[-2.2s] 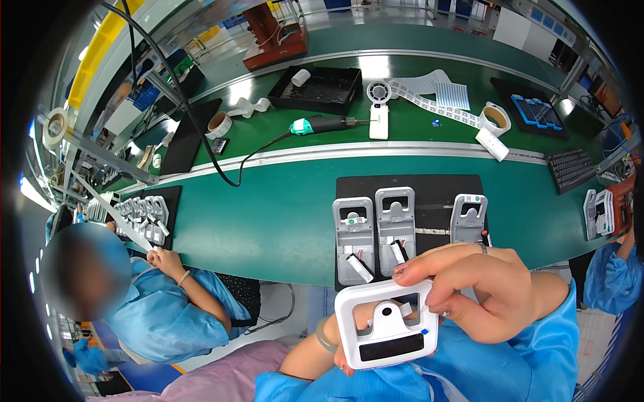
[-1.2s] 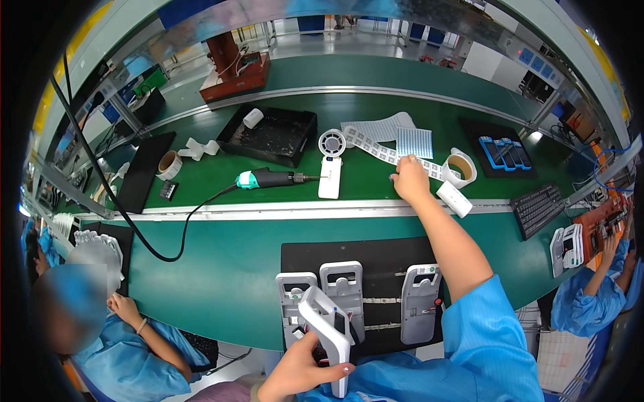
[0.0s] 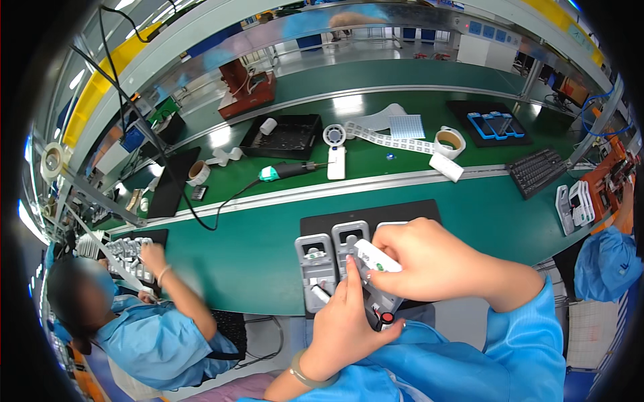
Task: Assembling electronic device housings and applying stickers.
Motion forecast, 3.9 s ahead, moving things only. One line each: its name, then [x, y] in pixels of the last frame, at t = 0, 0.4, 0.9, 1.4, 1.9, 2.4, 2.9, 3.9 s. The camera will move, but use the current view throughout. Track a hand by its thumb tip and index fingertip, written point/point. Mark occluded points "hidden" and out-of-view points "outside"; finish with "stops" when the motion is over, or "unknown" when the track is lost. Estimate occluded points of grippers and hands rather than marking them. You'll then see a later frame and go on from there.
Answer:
white and grey device housing: [380, 281] [307, 309] [324, 328] [340, 346] [345, 346] [323, 349] [311, 325] [311, 243]
left hand: [402, 320]/[349, 257] [326, 349]/[337, 280] [300, 387]/[348, 360] [340, 381]/[369, 337] [349, 386]/[387, 328] [322, 389]/[380, 327] [305, 384]/[389, 324] [346, 283]/[331, 249]
right hand: [375, 274]/[384, 258] [331, 291]/[321, 282] [316, 335]/[307, 314] [349, 331]/[345, 322] [370, 331]/[358, 324] [366, 330]/[356, 330] [363, 309]/[355, 311] [398, 210]/[397, 203]

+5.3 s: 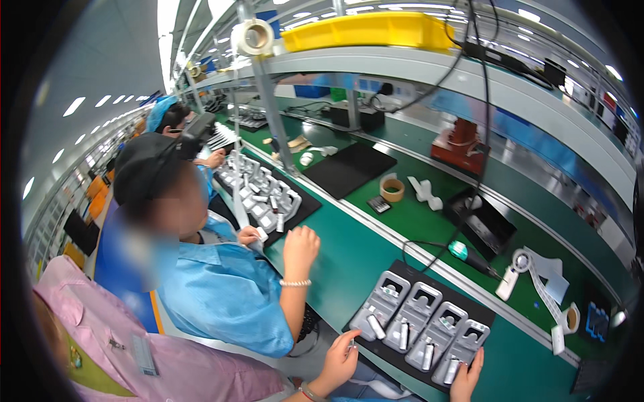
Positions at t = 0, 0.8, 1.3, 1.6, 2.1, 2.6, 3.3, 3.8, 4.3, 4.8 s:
white and grey device housing: [438, 337] [336, 264] stops
white and grey device housing: [462, 354] [353, 279] stops
white and grey device housing: [380, 305] [300, 235] stops
white and grey device housing: [413, 317] [321, 247] stops
black foam mat: [421, 326] [342, 269] stops
black foam mat: [349, 169] [349, 169] [349, 169] [349, 169] [349, 169] [345, 173] [356, 152] [327, 152] [252, 322] [434, 378]
white sticker strip: [374, 387] [405, 373] [381, 361] [370, 355] [348, 342] [322, 266] [298, 185] [284, 251] outside outside
left hand: [355, 348]/[362, 334] [433, 348]/[443, 314] [442, 367]/[440, 370] [439, 359]/[442, 361] [372, 276]/[382, 277] [339, 203]/[327, 200] [324, 160]/[323, 158] [303, 129]/[305, 120] [176, 228]/[213, 198] [457, 353]/[468, 331]
right hand: [464, 362]/[476, 350] [475, 369]/[478, 356] outside outside unknown

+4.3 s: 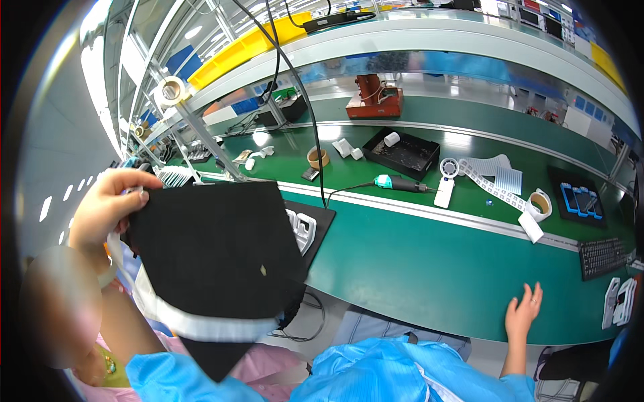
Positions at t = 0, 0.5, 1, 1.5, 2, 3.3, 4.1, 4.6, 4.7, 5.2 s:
black foam mat: [216, 266] [368, 284] [438, 269] [470, 296] [442, 276] [432, 281] [438, 277] stops
white and grey device housing: [610, 304] [610, 304] [610, 304] [610, 304] [610, 304] [454, 267] [409, 252] stops
white sticker strip: [196, 327] [303, 340] [296, 287] [326, 301] hidden hidden hidden hidden hidden hidden
left hand: [153, 193]/[165, 183] [311, 227]/[327, 214] [346, 223]/[357, 195] [292, 292]/[299, 282] [372, 296]/[361, 271] [377, 300]/[371, 279] [370, 284]/[379, 271] [436, 323]/[447, 284] stops
right hand: [520, 304]/[531, 288] [458, 286]/[458, 267] [527, 270]/[529, 256] [525, 301]/[538, 288] [542, 291]/[553, 278] [448, 305]/[472, 276] [451, 309]/[455, 292] unknown

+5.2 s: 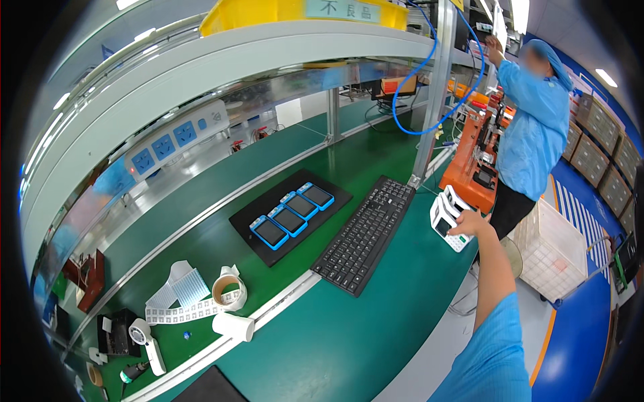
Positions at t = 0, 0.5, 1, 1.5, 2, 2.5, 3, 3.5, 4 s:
white and grey device housing: [448, 227] [444, 236] [324, 384] outside outside stops
white and grey device housing: [453, 213] [451, 222] [321, 370] outside outside outside stops
white and grey device housing: [458, 202] [459, 211] [333, 351] [231, 395] outside outside outside [254, 389] outside
right hand: [450, 235]/[458, 232] [448, 242]/[462, 233] [360, 390]/[358, 377] outside outside outside outside outside/[272, 392] outside

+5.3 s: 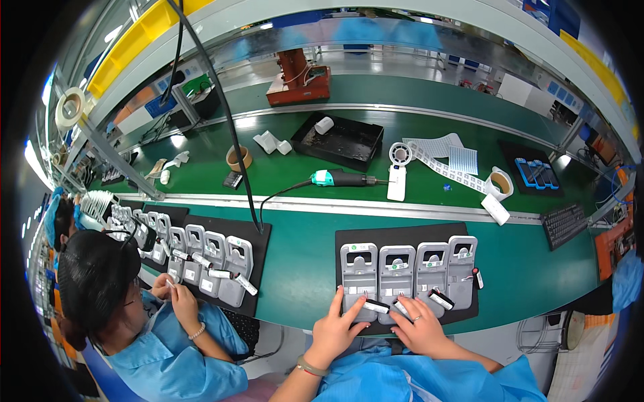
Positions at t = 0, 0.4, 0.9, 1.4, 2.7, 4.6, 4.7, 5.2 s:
white sticker strip: hidden hidden [353, 351] [367, 349] hidden [389, 326] [391, 326] hidden
left hand: [367, 326]/[365, 299] [371, 324]/[363, 297] [335, 353]/[333, 299] [361, 335]/[360, 331] [370, 315]/[371, 313] [387, 314]/[380, 323] [391, 316]/[381, 323] [401, 331]/[397, 326]
right hand: [396, 328]/[393, 314] [402, 323]/[400, 310] [361, 340]/[357, 327] [369, 331]/[370, 325] [356, 273]/[360, 271] [399, 317]/[396, 305] [401, 313]/[401, 306] [392, 263]/[382, 219]

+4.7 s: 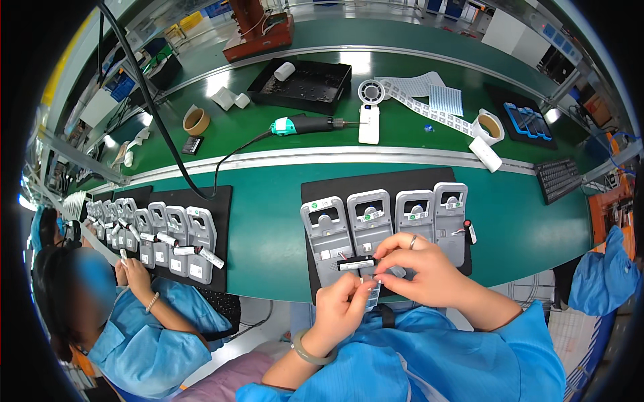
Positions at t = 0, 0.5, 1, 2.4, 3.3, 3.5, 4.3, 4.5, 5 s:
white sticker strip: [372, 294] hidden hidden hidden hidden hidden [398, 284] [400, 284] [405, 278]
left hand: [371, 283]/[361, 291] [386, 295]/[382, 290] [382, 278]/[381, 273] [386, 276]/[378, 275] [386, 275]/[377, 276] [386, 274]/[377, 275] [391, 281]/[389, 278] [396, 280]/[394, 272] [399, 278]/[398, 274]
right hand: [383, 280]/[382, 271] [370, 217]/[353, 167] [369, 223]/[373, 222] [365, 224]/[369, 224] [361, 224]/[369, 223] [368, 223]/[370, 212] [404, 279]/[398, 270] [406, 277]/[404, 271] [428, 230]/[428, 212]

